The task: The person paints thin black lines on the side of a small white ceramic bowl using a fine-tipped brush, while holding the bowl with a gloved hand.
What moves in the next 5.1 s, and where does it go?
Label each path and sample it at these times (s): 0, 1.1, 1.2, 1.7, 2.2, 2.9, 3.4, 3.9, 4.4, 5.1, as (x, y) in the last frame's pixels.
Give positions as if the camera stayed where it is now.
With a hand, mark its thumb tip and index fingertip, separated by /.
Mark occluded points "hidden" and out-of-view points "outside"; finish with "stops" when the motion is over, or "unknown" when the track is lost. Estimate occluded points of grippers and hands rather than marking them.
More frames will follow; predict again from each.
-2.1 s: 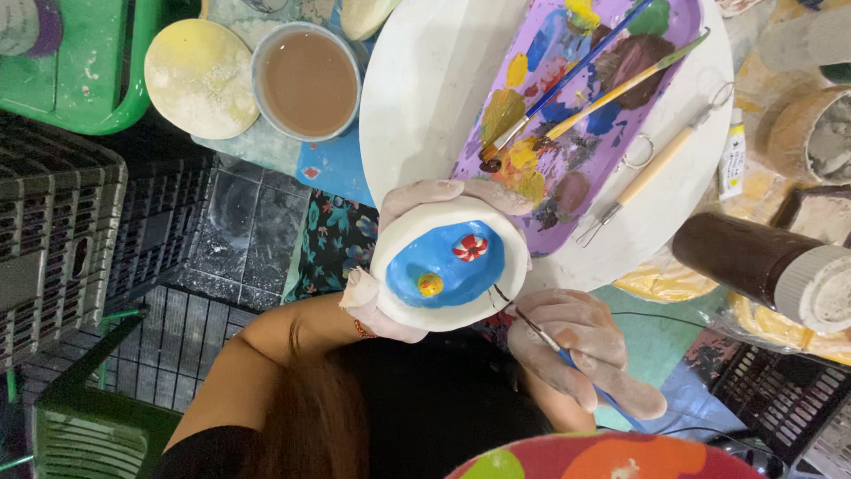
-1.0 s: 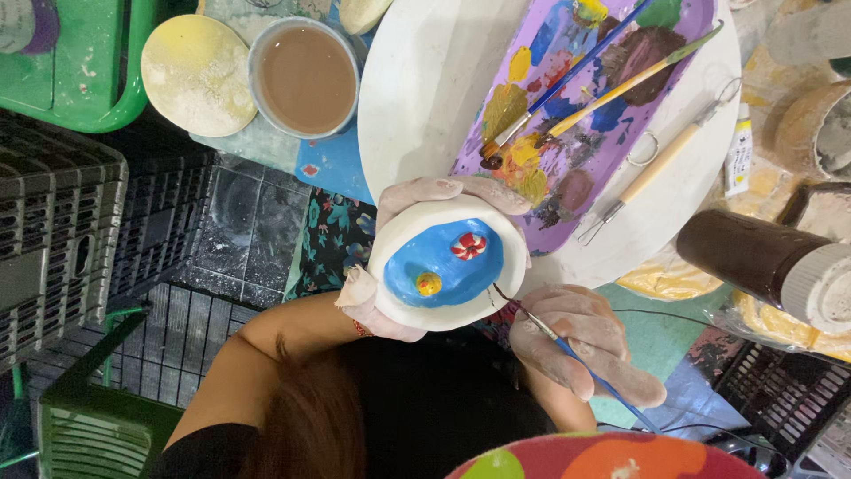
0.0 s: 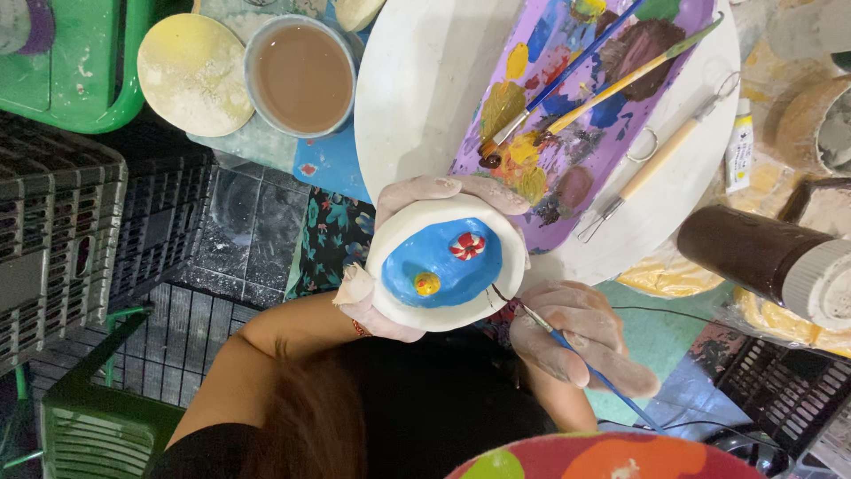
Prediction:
small white ceramic bowl with blue interior: (443, 262) (445, 268) (440, 277) (392, 214) (420, 227) (440, 236) (463, 249) (431, 233) stops
fine-tipped blue paintbrush: (582, 362) (618, 364) (628, 359) (709, 255) (668, 235) (726, 290) (635, 349) (696, 351) (528, 332) (497, 335)
left hand: (340, 276)/(447, 196) (361, 295)/(447, 195) (361, 316)/(436, 206) (344, 247)/(375, 140) (355, 255)/(415, 154) (368, 274)/(443, 159) (444, 333)/(474, 189) (405, 269)/(446, 167) (428, 276)/(474, 192) (415, 285)/(472, 206)
right hand: (572, 368)/(661, 371) (611, 363)/(685, 344) (625, 362)/(676, 328) (681, 230)/(672, 222) (567, 185)/(592, 188) (700, 273)/(668, 238) (604, 314)/(617, 312) (670, 313)/(671, 310) (491, 282)/(486, 289) (459, 264)/(480, 275)

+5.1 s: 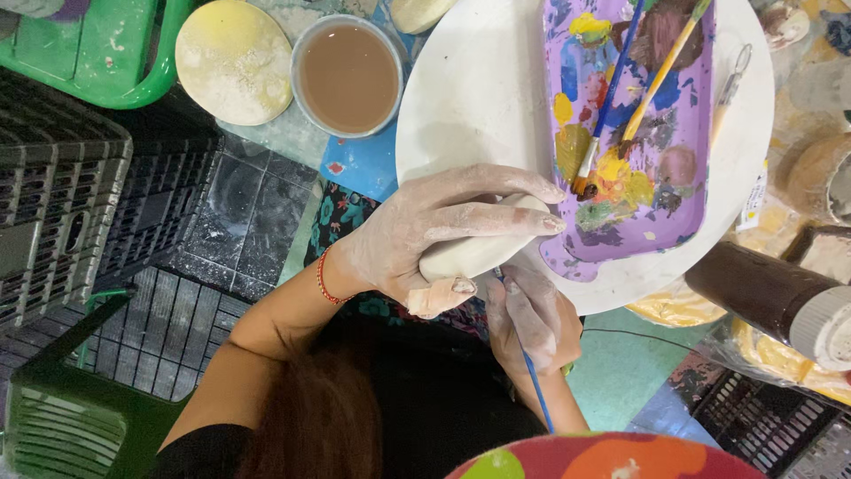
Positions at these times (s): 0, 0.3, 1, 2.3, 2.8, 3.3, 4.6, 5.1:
small white ceramic bowl with blue interior: (479, 246) (479, 247) (480, 247) (479, 248) (479, 249) (480, 250) (474, 234) (483, 222)
left hand: (462, 295)/(532, 224) (457, 296)/(531, 225) (458, 296)/(536, 227) (462, 298)/(535, 229) (456, 298)/(534, 228) (459, 299)/(533, 229) (459, 263)/(528, 207) (458, 231)/(529, 193)
right hand: (488, 275)/(512, 289) (484, 275)/(515, 289) (485, 272)/(514, 280) (489, 271)/(514, 285) (488, 273)/(510, 283) (491, 276)/(517, 285) (500, 290)/(518, 315) (497, 301)/(512, 314)

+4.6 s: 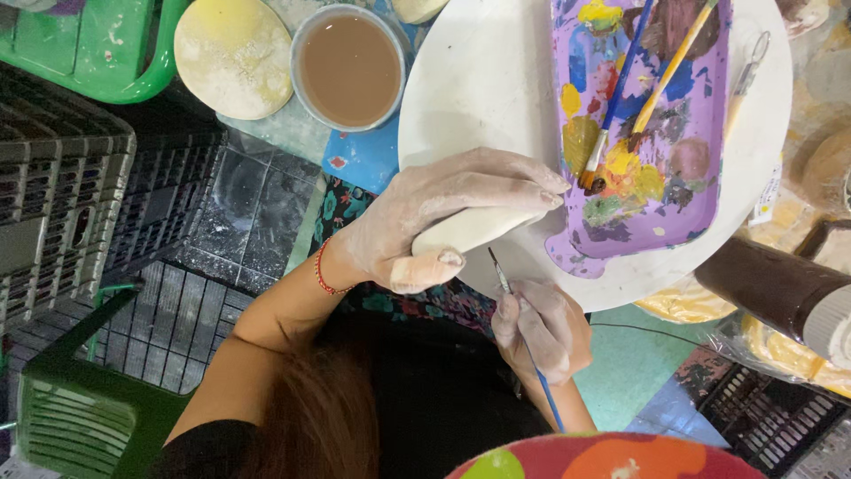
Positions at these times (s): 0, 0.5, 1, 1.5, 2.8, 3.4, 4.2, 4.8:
left hand: (460, 259)/(533, 201) (459, 226)/(533, 186) (428, 228)/(535, 184) (446, 222)/(539, 178) (441, 225)/(536, 179) (440, 224)/(531, 184) (429, 226)/(529, 184) (438, 216)/(529, 181)

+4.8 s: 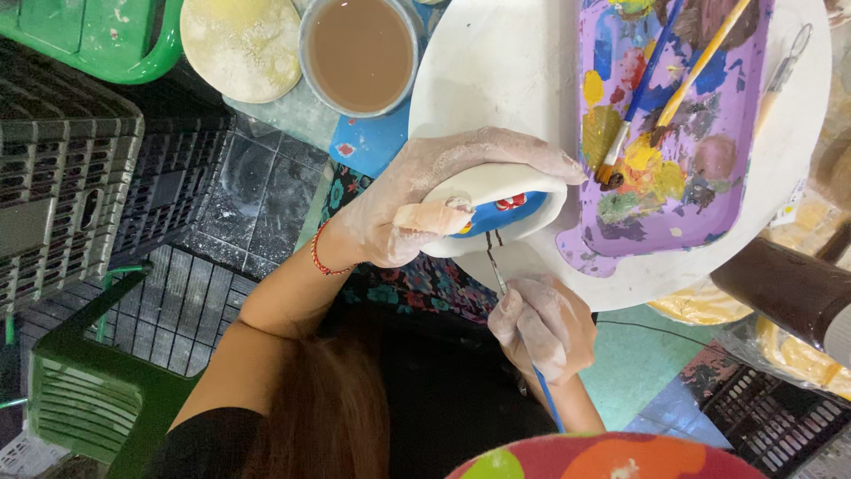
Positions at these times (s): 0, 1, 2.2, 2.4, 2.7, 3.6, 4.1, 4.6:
fine-tipped blue paintbrush: (524, 337) (523, 337) (522, 339) (522, 339) (523, 345) (841, 279) (756, 298) (751, 312)
left hand: (452, 209)/(545, 175) (444, 190)/(538, 169) (446, 191)/(539, 171) (447, 193)/(538, 172) (433, 199)/(539, 171) (412, 247)/(547, 141) (438, 203)/(526, 126) (457, 187)/(526, 128)
right hand: (506, 284)/(523, 301) (498, 296)/(523, 309) (504, 290)/(516, 307) (504, 288)/(519, 306) (508, 295)/(517, 307) (781, 221)/(795, 232) (689, 223)/(711, 240) (702, 243)/(705, 258)

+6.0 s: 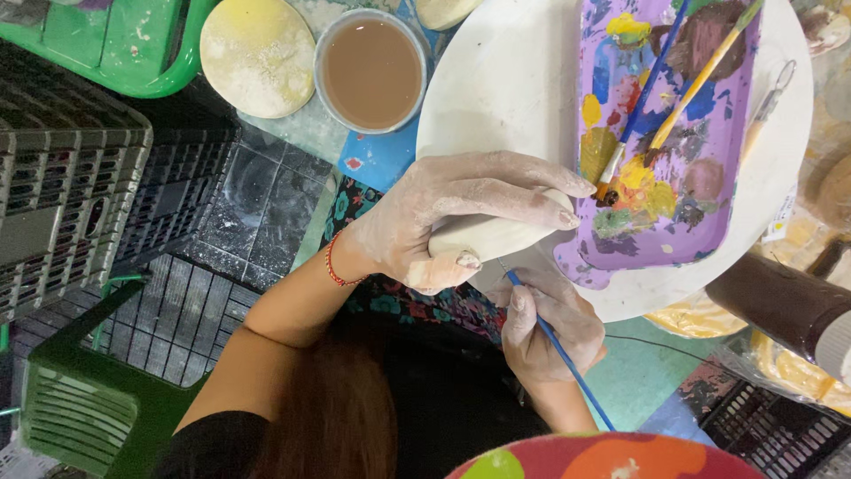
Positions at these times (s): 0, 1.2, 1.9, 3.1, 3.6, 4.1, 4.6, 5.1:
small white ceramic bowl with blue interior: (495, 236) (494, 236) (493, 236) (495, 233) (495, 230) (495, 230) (495, 212) (501, 202)
left hand: (463, 267)/(550, 218) (464, 268)/(549, 220) (464, 268)/(548, 217) (465, 266)/(551, 217) (466, 263)/(551, 211) (465, 262)/(550, 210) (470, 228)/(551, 183) (461, 200)/(548, 157)
right hand: (516, 279)/(505, 289) (513, 276)/(506, 285) (513, 274)/(505, 285) (518, 274)/(508, 286) (519, 274)/(512, 286) (521, 276)/(510, 289) (540, 306)/(533, 316) (527, 299)/(526, 312)

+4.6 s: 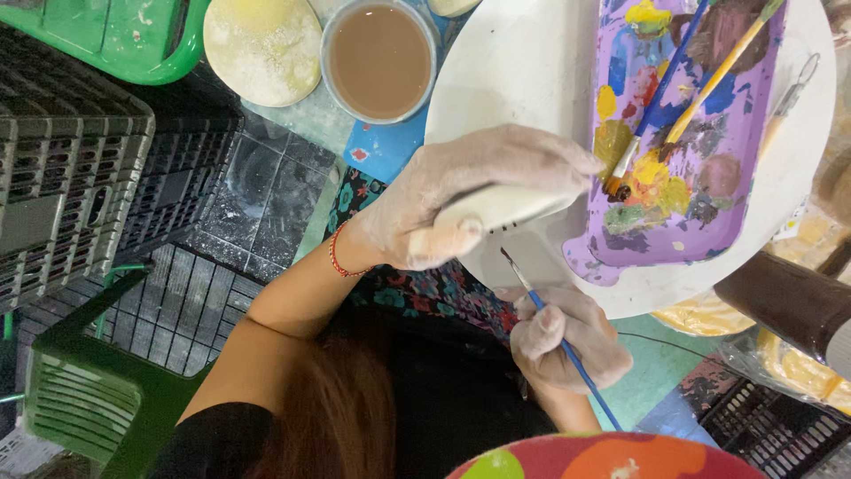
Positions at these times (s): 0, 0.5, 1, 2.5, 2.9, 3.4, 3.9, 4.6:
small white ceramic bowl with blue interior: (503, 209) (510, 199) (510, 201) (509, 185) stops
fine-tipped blue paintbrush: (561, 339) (557, 334) (555, 335) (544, 338) stops
left hand: (477, 225)/(560, 180) (469, 197)/(558, 153) (456, 204)/(558, 155) (455, 159)/(544, 128) stops
right hand: (546, 305)/(538, 314) (533, 297)/(531, 310) (531, 295)/(532, 309) (524, 307)/(537, 315) (520, 301)/(533, 316) (519, 300)/(529, 316) (521, 298)/(526, 312) (530, 304)/(530, 315)

